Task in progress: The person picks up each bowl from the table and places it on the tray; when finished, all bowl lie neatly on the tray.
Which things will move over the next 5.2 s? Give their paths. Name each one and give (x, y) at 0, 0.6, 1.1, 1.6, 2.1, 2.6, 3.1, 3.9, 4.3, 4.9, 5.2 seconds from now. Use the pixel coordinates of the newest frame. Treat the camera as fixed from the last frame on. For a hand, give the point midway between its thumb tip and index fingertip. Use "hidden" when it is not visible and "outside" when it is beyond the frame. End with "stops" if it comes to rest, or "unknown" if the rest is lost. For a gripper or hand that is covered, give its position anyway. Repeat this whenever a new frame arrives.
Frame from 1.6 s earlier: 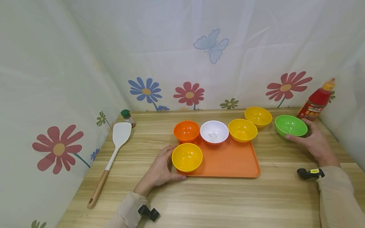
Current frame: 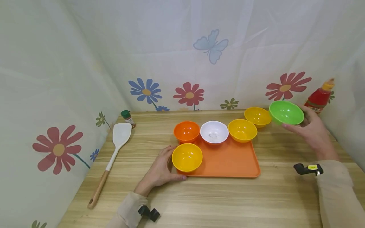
green plastic bowl: (286, 113) (270, 111) (246, 120) (227, 138) (222, 155) (219, 160) stops
right hand: (283, 113) (266, 112) (244, 121) (225, 138) (220, 153) (217, 159) (218, 158) (250, 121) (262, 110) (262, 111) (259, 114)

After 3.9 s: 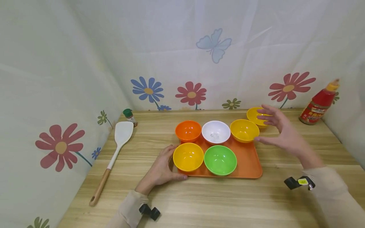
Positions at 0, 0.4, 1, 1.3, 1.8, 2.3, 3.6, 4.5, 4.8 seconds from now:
yellow plastic bowl: (259, 117) (259, 117) (259, 117) (259, 117) (260, 117) (262, 117) (267, 118) (262, 142) (260, 152)
right hand: (252, 122) (265, 110) (265, 112) (261, 115) (257, 117) (258, 116) (263, 118) (258, 139) (256, 148)

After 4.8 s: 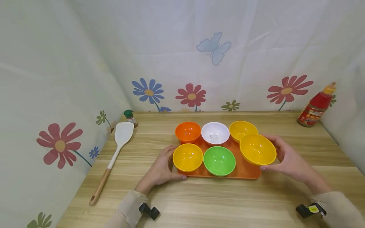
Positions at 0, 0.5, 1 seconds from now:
yellow plastic bowl: (258, 150) (252, 158) (251, 160)
right hand: (254, 149) (249, 156) (249, 158)

